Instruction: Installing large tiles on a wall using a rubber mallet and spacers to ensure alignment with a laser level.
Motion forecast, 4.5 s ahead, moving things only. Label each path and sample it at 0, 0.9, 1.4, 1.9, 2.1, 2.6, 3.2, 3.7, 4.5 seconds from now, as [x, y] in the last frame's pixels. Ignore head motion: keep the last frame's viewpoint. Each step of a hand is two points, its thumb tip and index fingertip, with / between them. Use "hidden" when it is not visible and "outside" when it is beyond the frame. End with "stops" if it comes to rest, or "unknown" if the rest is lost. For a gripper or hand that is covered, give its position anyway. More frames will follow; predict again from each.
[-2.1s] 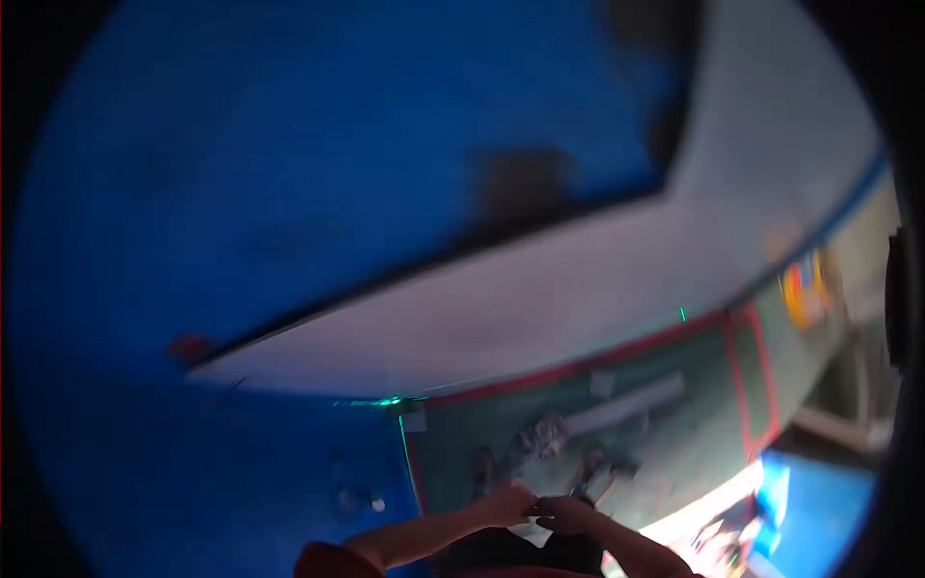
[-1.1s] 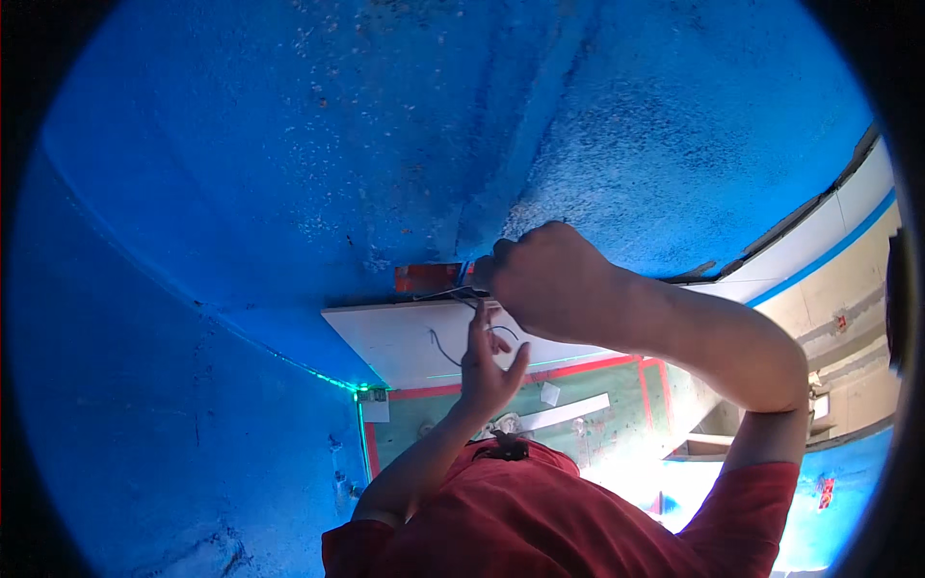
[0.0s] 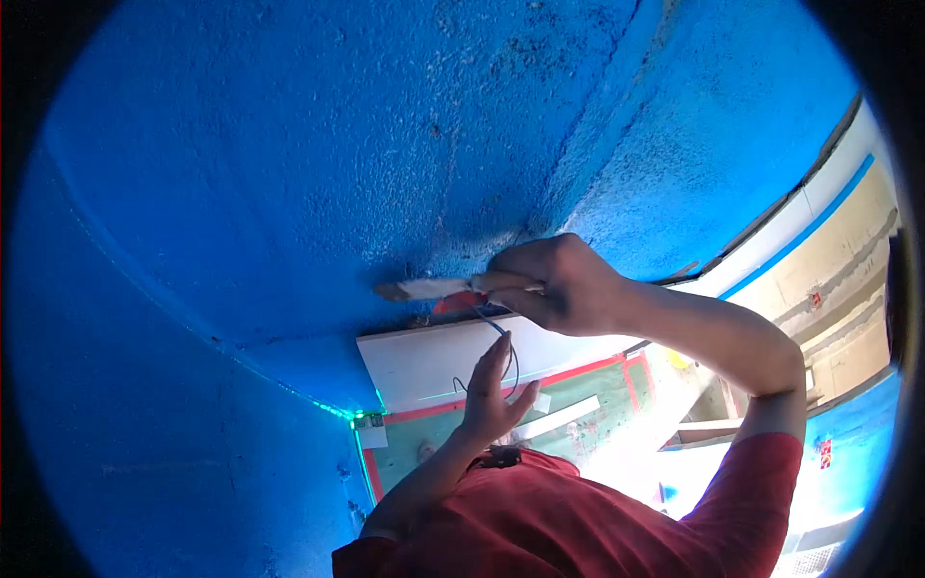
putty knife with wooden handle: [460, 286] [612, 328] [628, 435] [556, 474] [548, 479] stops
black rubber mallet: [627, 436] [627, 436] [627, 436] [627, 436] [627, 436] [572, 474] [594, 479] [545, 419] [524, 375]
left hand: [536, 382]/[508, 337] [423, 323]/[401, 332] [441, 424]/[435, 425] [497, 482]/[480, 483] [485, 456]/[473, 453] [454, 483]/[441, 466] [470, 452]/[458, 458] [410, 352]/[407, 354] [435, 358]/[413, 367]
right hand: [507, 312]/[505, 301] [631, 351]/[630, 337] [635, 444]/[635, 446] [565, 476]/[564, 481] [547, 474]/[551, 476] [568, 479]/[569, 483] [596, 494]/[595, 490] [574, 426]/[576, 415] [555, 389]/[561, 374]

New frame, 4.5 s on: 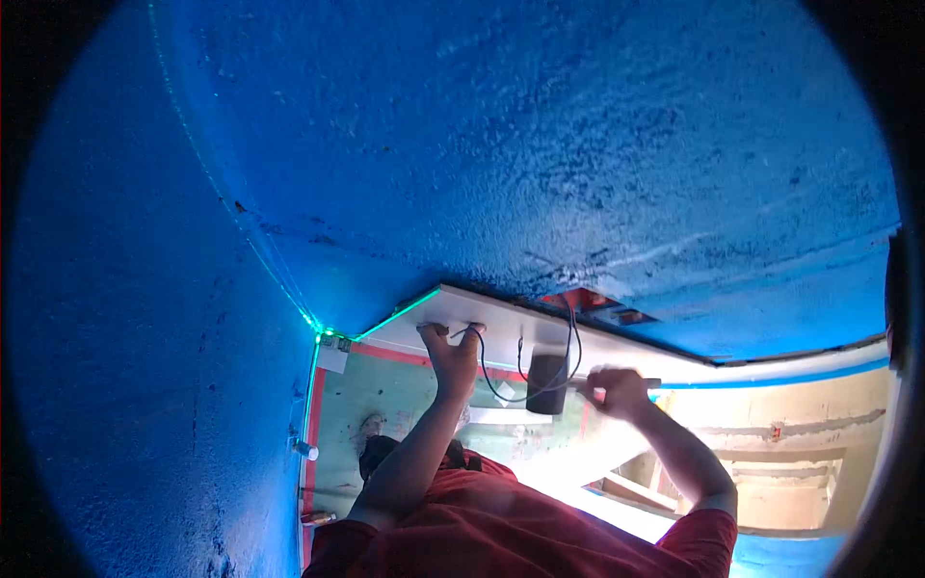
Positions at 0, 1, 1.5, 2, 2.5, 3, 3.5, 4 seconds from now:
black rubber mallet: [552, 384] [467, 408] [475, 396] [609, 519] [615, 504] [624, 464] [617, 461] [609, 468]
left hand: [475, 326]/[446, 323] [397, 317]/[394, 324] [389, 314]/[385, 313] [545, 524]/[538, 509] [597, 401]/[625, 389] [594, 376]/[617, 374] [594, 376]/[618, 374] [649, 388]/[666, 386]
right hand: [576, 413]/[589, 401] [497, 399]/[508, 390] [495, 418]/[502, 413] [611, 535]/[615, 511] [607, 504]/[605, 497] [613, 460]/[610, 458] [611, 456]/[606, 453] [606, 465]/[600, 463]

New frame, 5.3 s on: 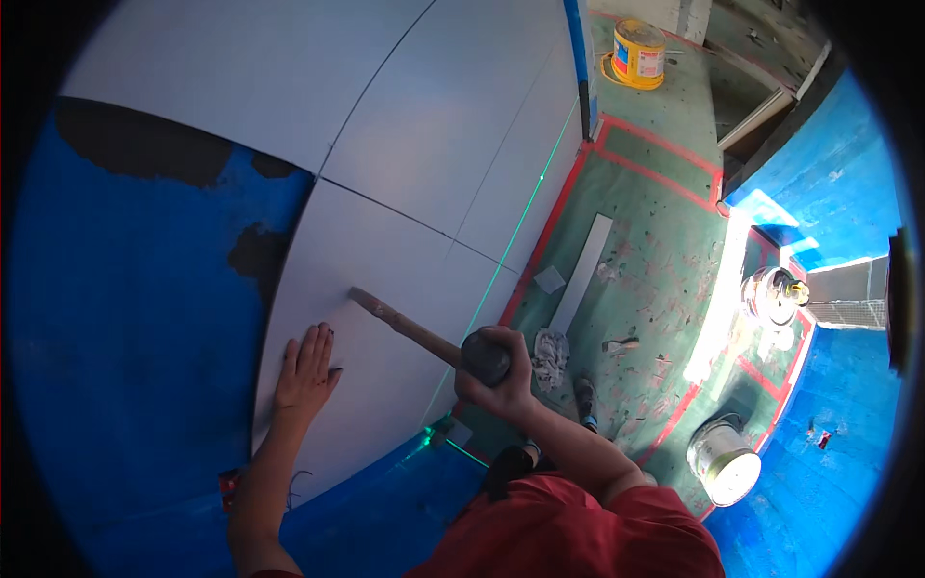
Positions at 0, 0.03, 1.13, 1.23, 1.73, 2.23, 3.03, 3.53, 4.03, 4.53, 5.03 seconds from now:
black rubber mallet: [478, 357] [485, 356] [488, 378] [510, 405] [537, 376] [514, 326] [528, 356] [498, 347] [600, 460] [347, 496] [345, 527]
right hand: [466, 371]/[493, 331] [472, 370]/[500, 330] [481, 377]/[508, 345] [505, 399]/[528, 369] [539, 369]/[558, 344] [512, 323]/[531, 303] [523, 355]/[547, 325] [504, 343]/[528, 317] [595, 446]/[602, 429] [366, 537]/[349, 528] [343, 526]/[338, 517]

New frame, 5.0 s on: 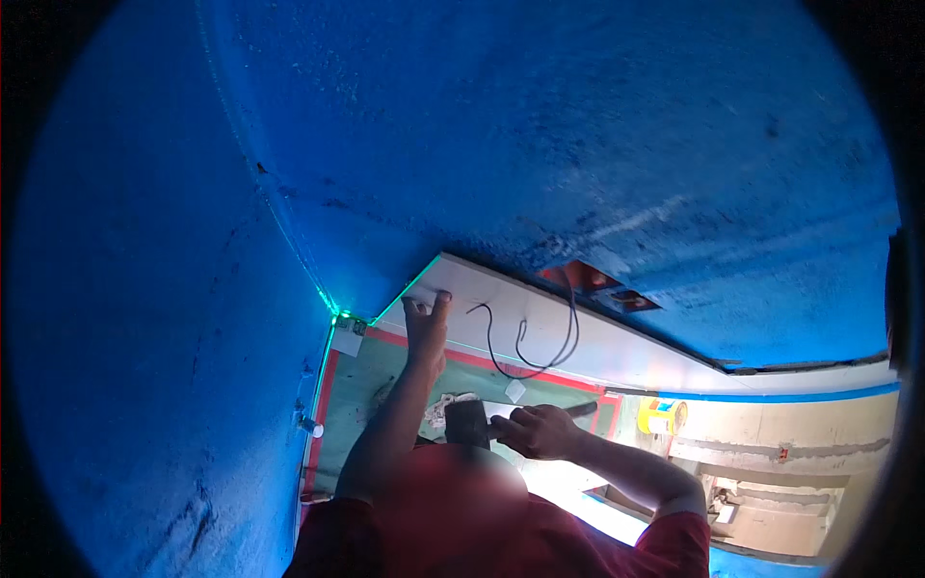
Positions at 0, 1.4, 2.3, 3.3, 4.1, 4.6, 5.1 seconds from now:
black rubber mallet: [471, 425] [474, 373] [458, 387] [473, 395] [554, 371] [513, 406] [444, 415]
left hand: [441, 296]/[414, 286] [408, 304]/[410, 303] [410, 301]/[405, 302] [417, 306]/[389, 307] [490, 311]/[461, 296] [422, 302]/[420, 296] [416, 304]/[411, 298]
right hand: [508, 438]/[503, 420] [497, 383]/[503, 375] [483, 394]/[492, 382] [499, 410]/[506, 396] [576, 395]/[583, 379] [535, 424]/[548, 414] [484, 417]/[485, 400]

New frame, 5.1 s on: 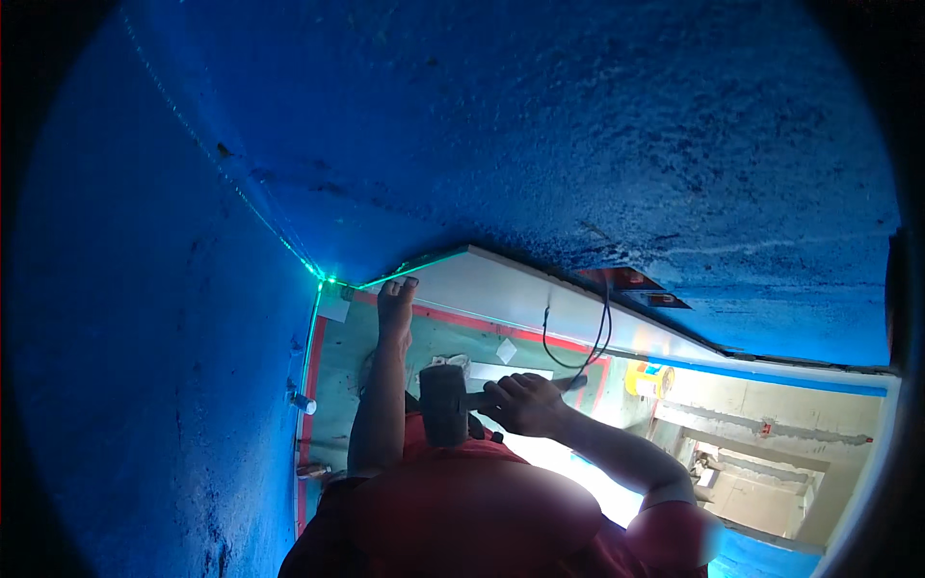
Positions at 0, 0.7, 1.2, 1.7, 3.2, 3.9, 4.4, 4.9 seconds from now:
black rubber mallet: [449, 405] [459, 385] [473, 406] [499, 448] [571, 442] [485, 369] [489, 351] [456, 376]
left hand: [412, 280]/[406, 271] [405, 284]/[401, 276] [399, 275]/[394, 274] [442, 427]/[432, 418] [578, 367]/[585, 329] [446, 279]/[442, 273] [426, 282]/[420, 275] [403, 280]/[403, 279]
right hand: [492, 406]/[493, 388] [501, 390]/[500, 369] [500, 423]/[506, 412] [507, 462]/[513, 470] [575, 461]/[581, 448] [524, 388]/[528, 373] [520, 371]/[528, 357] [487, 376]/[491, 366]

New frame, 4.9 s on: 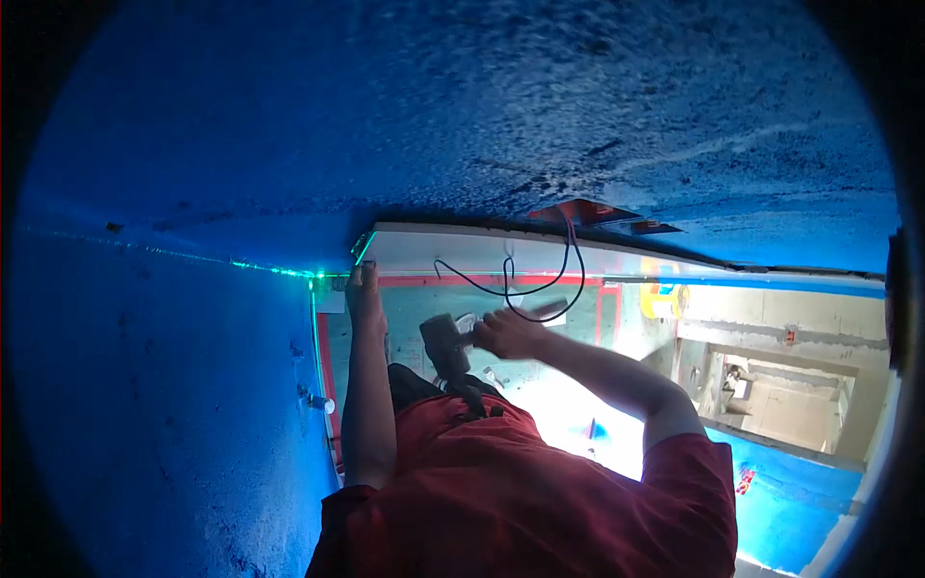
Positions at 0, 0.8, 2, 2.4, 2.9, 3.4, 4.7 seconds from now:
black rubber mallet: [449, 345] [569, 358] [643, 375] [638, 361] [607, 398] [563, 372] [539, 310]
left hand: [371, 260]/[374, 258] [475, 317]/[471, 305] [671, 291]/[687, 288] [670, 288]/[684, 286] [578, 384]/[588, 364] [533, 346]/[558, 322] [500, 282]/[522, 269]
right hand: [482, 339]/[484, 327] [573, 389]/[567, 382] [649, 374]/[642, 369] [645, 361]/[637, 357] [633, 391]/[622, 384] [553, 385]/[558, 373] [545, 311]/[551, 308]

